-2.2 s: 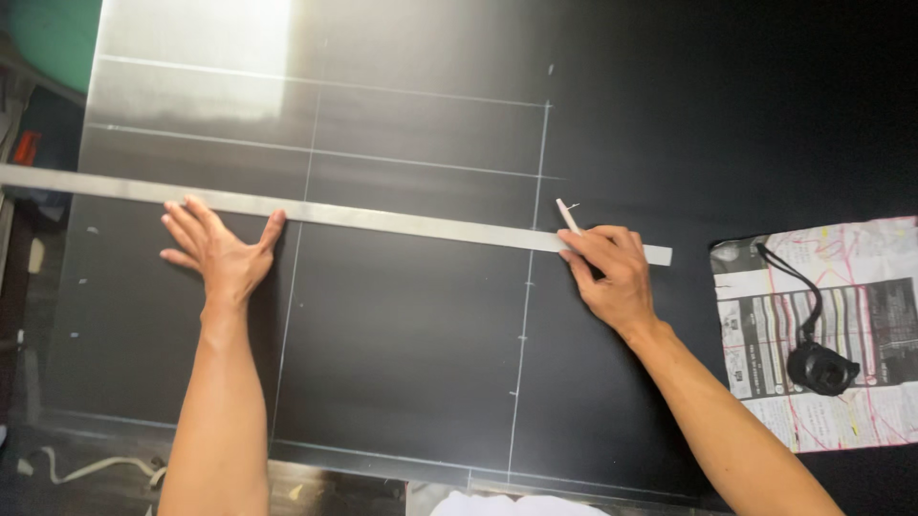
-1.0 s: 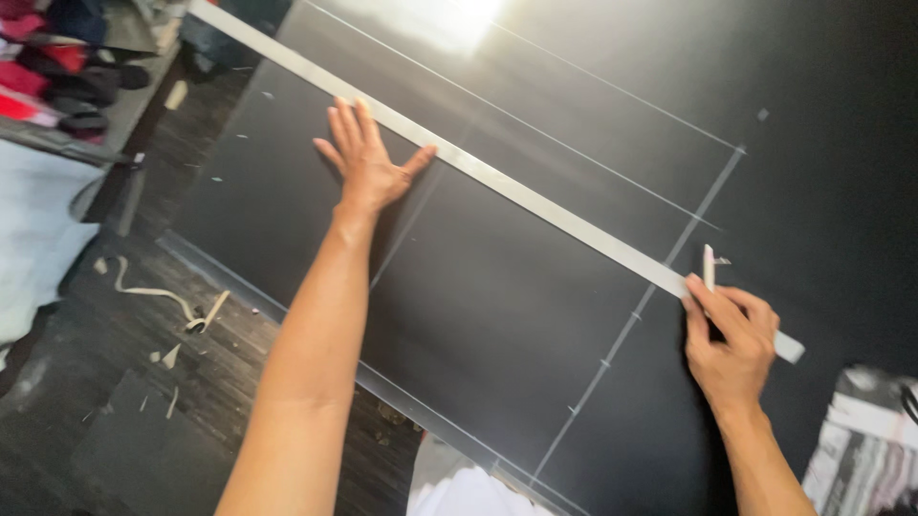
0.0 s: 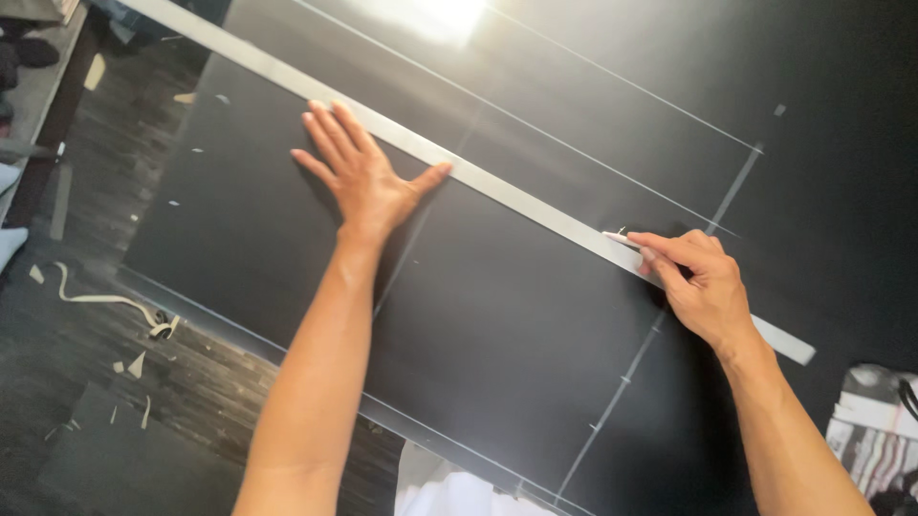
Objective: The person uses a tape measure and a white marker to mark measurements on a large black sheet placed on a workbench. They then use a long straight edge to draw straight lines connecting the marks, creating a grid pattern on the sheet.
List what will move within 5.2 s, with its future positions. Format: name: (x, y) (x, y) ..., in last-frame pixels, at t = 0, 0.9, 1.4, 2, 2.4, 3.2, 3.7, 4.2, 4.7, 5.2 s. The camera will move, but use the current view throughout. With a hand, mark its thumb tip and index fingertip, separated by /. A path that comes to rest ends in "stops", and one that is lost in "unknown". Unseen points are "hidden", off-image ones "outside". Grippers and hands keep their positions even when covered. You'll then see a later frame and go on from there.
long metal straight edge: (462, 169) (430, 162) (479, 172) (473, 178) (476, 193) (472, 192) (467, 187) (456, 187) (445, 195) (435, 193)
white marker pen: (625, 241) (466, 162) (737, 271) (727, 291) (716, 305) (717, 305) (717, 299) (708, 313) (490, 197) (324, 105)
left hand: (452, 170)/(329, 107) (468, 191)/(353, 127) (460, 168)/(344, 102) (438, 166)/(332, 105) (434, 176)/(334, 115) (435, 178)/(334, 121) (445, 184)/(335, 120) (447, 185)/(336, 119) (449, 201)/(333, 139) (455, 219)/(356, 152)
right hand: (640, 250)/(627, 232) (486, 177)/(474, 162) (755, 305)/(733, 276) (702, 320)/(716, 305) (694, 332)/(705, 322) (691, 333)/(701, 320) (694, 327)/(705, 311) (733, 332)/(725, 311) (517, 211)/(503, 193) (341, 118)/(331, 101)

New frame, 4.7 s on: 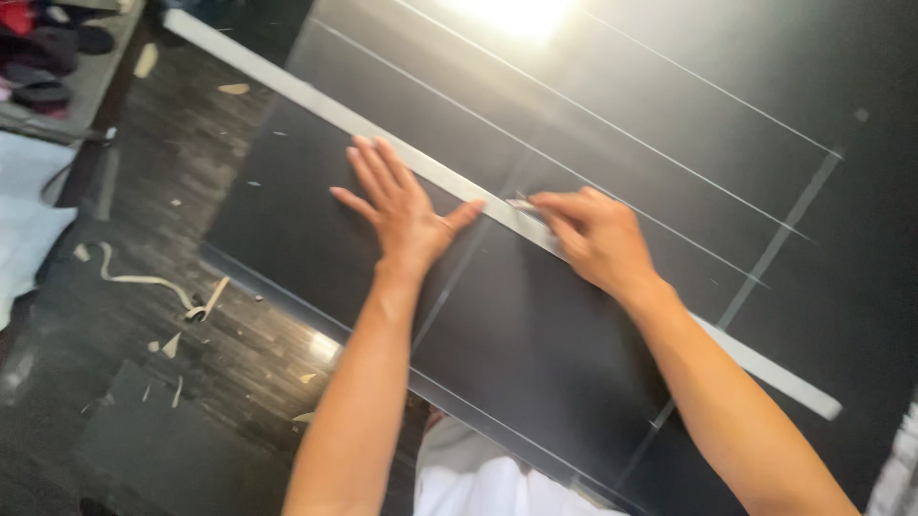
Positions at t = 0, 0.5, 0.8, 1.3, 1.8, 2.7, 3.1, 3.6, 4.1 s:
long metal straight edge: (480, 199) (470, 197) (486, 197) (510, 221) (507, 224) (488, 217) stops
white marker pen: (528, 205) (364, 109) (693, 285) (760, 351) (746, 352) stops
left hand: (484, 206)/(372, 142) (489, 223)/(392, 154) (486, 203)/(381, 138) (478, 208)/(375, 143) (465, 210)/(368, 144) stops
right hand: (555, 220)/(541, 201) (381, 123)/(371, 105) (703, 305)/(689, 283) (736, 375)/(753, 357) (729, 376)/(737, 362) (716, 381)/(726, 365) stops

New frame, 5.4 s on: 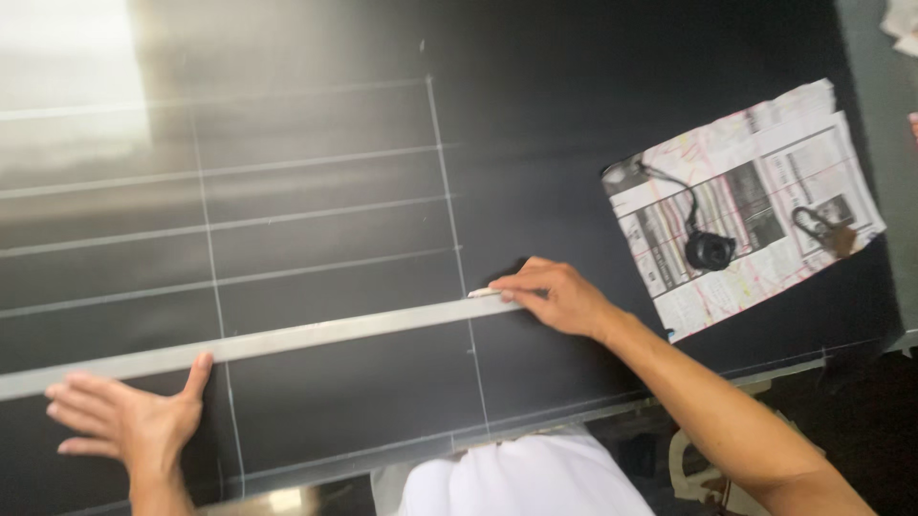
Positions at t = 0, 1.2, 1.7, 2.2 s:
long metal straight edge: (215, 351) (240, 357) (205, 372) (220, 380)
white marker pen: (489, 292) (272, 339) (18, 382) (467, 276)
left hand: (202, 367)/(58, 389) (236, 360)/(75, 395) (240, 374)/(94, 395) (232, 367)/(104, 382)
right hand: (505, 302)/(488, 290) (300, 336)/(272, 328) (51, 372)/(33, 376) (488, 301)/(466, 294)

